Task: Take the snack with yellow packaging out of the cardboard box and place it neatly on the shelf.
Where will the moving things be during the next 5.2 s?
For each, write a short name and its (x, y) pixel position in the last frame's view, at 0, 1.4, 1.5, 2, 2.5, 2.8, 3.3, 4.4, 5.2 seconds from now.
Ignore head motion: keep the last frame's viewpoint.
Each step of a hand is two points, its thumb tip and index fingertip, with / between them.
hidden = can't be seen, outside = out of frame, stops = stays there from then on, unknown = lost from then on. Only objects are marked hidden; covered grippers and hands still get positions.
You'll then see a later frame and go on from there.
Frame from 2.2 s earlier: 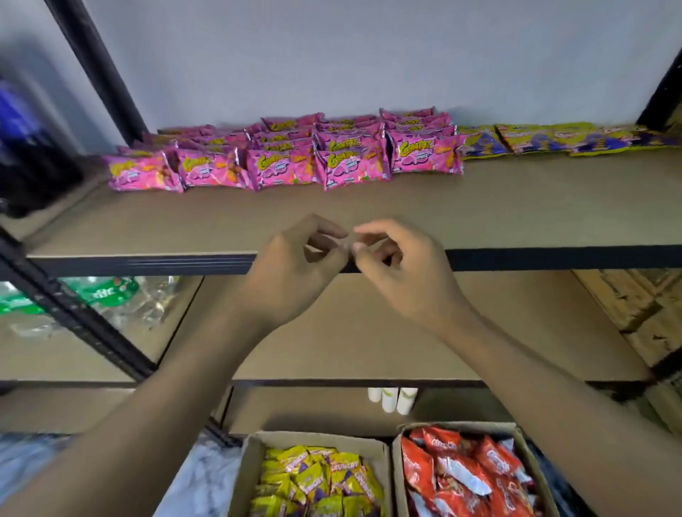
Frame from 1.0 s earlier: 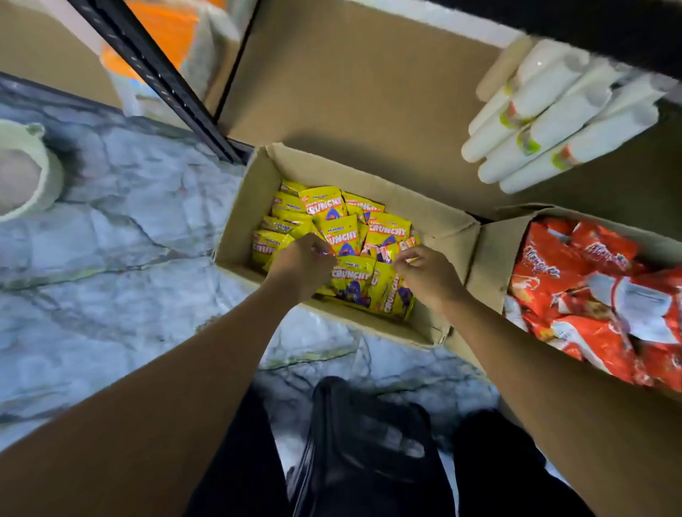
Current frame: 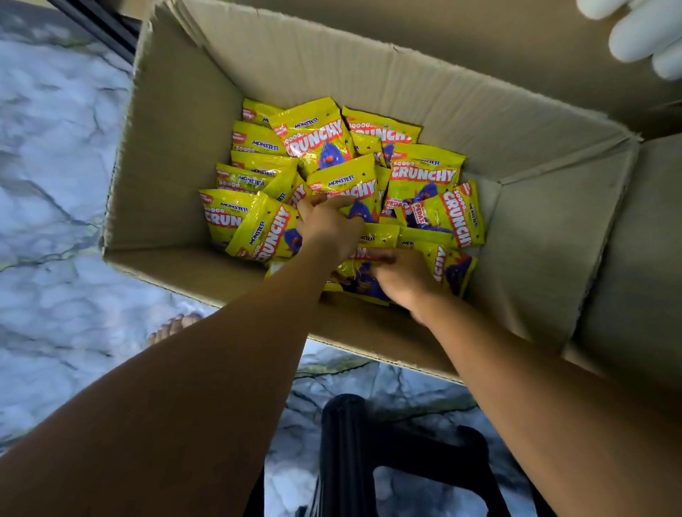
yellow Crunchy snack packet: (346, 192) (347, 189) (340, 165) hidden hidden hidden hidden hidden hidden
yellow Crunchy snack packet: (369, 261) (441, 247) (465, 239) hidden hidden hidden hidden hidden hidden
left hand: (356, 217)/(353, 198) (333, 223)/(364, 186) (330, 224)/(370, 175) unknown
right hand: (373, 267)/(363, 254) (446, 249)/(415, 234) (460, 244)/(426, 227) unknown

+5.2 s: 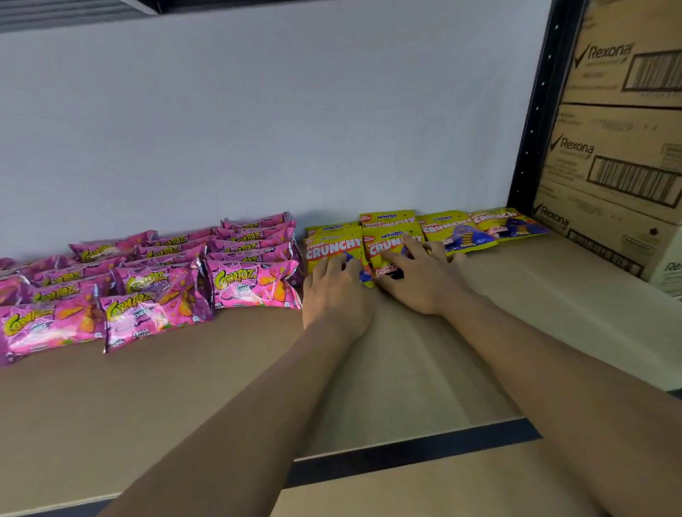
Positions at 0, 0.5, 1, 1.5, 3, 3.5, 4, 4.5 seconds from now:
left hand: (360, 281)/(359, 262) (357, 272)/(356, 251) (337, 293)/(341, 276) outside outside outside outside outside
right hand: (375, 273)/(380, 249) (388, 259)/(385, 246) (376, 267)/(373, 253) outside outside outside outside outside

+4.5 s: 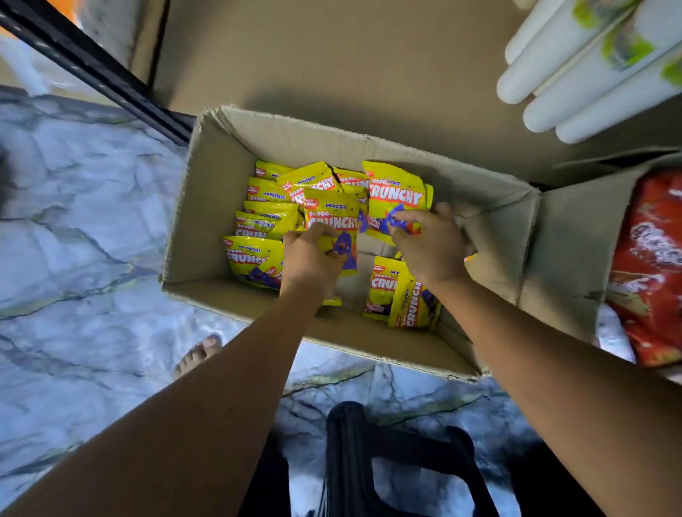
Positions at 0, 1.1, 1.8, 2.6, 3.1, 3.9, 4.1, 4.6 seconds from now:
yellow Crunchy snack packet: (332, 227) (302, 251) hidden hidden hidden hidden hidden hidden
yellow Crunchy snack packet: (395, 203) (415, 247) hidden hidden hidden hidden hidden hidden
left hand: (335, 251)/(338, 232) (302, 276)/(314, 251) unknown
right hand: (395, 226)/(394, 216) (453, 277)/(414, 257) unknown

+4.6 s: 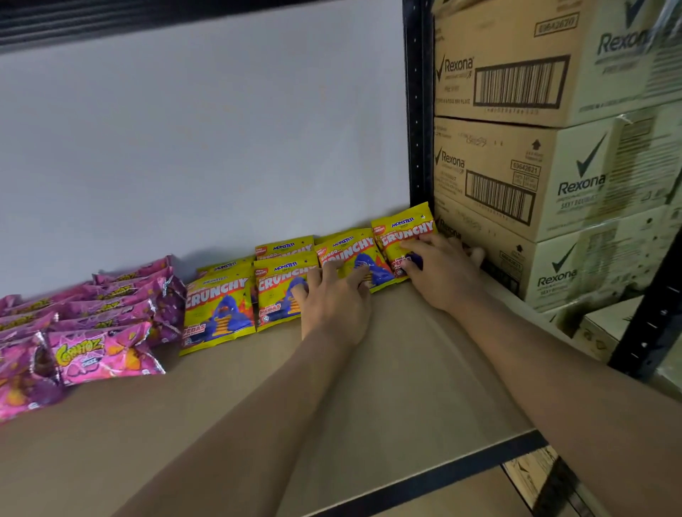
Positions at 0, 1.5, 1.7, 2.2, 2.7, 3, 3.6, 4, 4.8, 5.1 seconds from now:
left hand: (363, 279)/(365, 264) outside outside outside outside outside outside outside outside outside
right hand: (403, 258)/(403, 237) outside outside outside outside outside outside outside outside outside

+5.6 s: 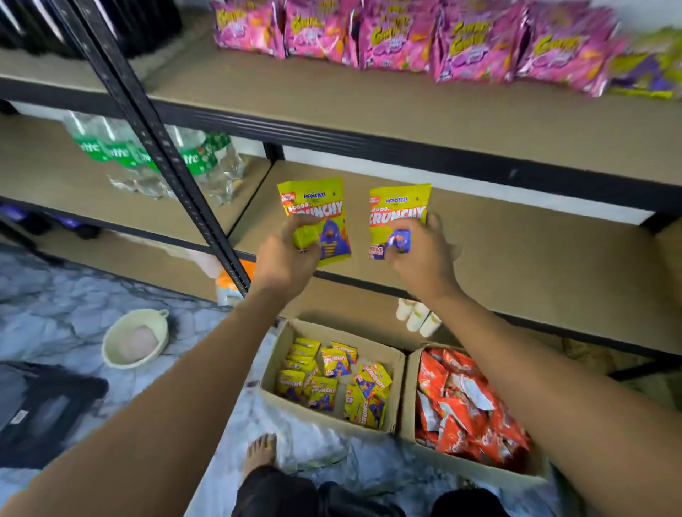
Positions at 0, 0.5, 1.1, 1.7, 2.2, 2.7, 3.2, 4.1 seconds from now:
yellow Crunchy snack packet: (315, 220) (468, 29) outside outside outside outside outside outside
yellow Crunchy snack packet: (399, 220) (584, 64) outside outside outside outside outside outside
left hand: (316, 242)/(319, 220) (435, 97)/(445, 63) (618, 104)/(640, 65) (672, 92)/outside (674, 92)/(678, 71) (665, 92)/(668, 71) (658, 92)/(665, 72) (582, 106)/(587, 89)
right hand: (385, 250)/(386, 231) (548, 117)/(546, 88) outside outside outside outside outside (627, 108)/(634, 82)

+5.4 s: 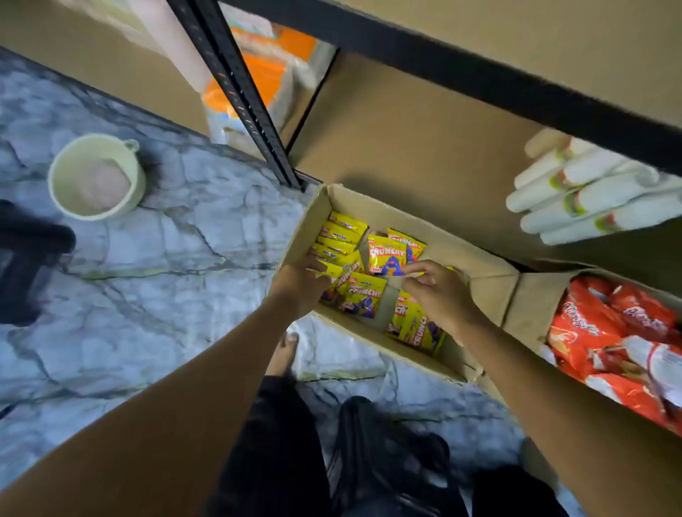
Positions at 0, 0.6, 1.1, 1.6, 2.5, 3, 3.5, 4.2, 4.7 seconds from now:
yellow Crunchy snack packet: (325, 276) (321, 278) (334, 277) (345, 259) hidden hidden hidden hidden hidden
yellow Crunchy snack packet: (362, 294) (360, 293) (363, 295) (394, 267) hidden hidden hidden hidden hidden
left hand: (334, 280)/(331, 275) (293, 353)/(292, 339) (328, 276)/(333, 271) (339, 269)/(350, 258) unknown
right hand: (402, 281)/(398, 275) (363, 300)/(363, 295) (361, 303)/(364, 294) (395, 284)/(389, 266) unknown

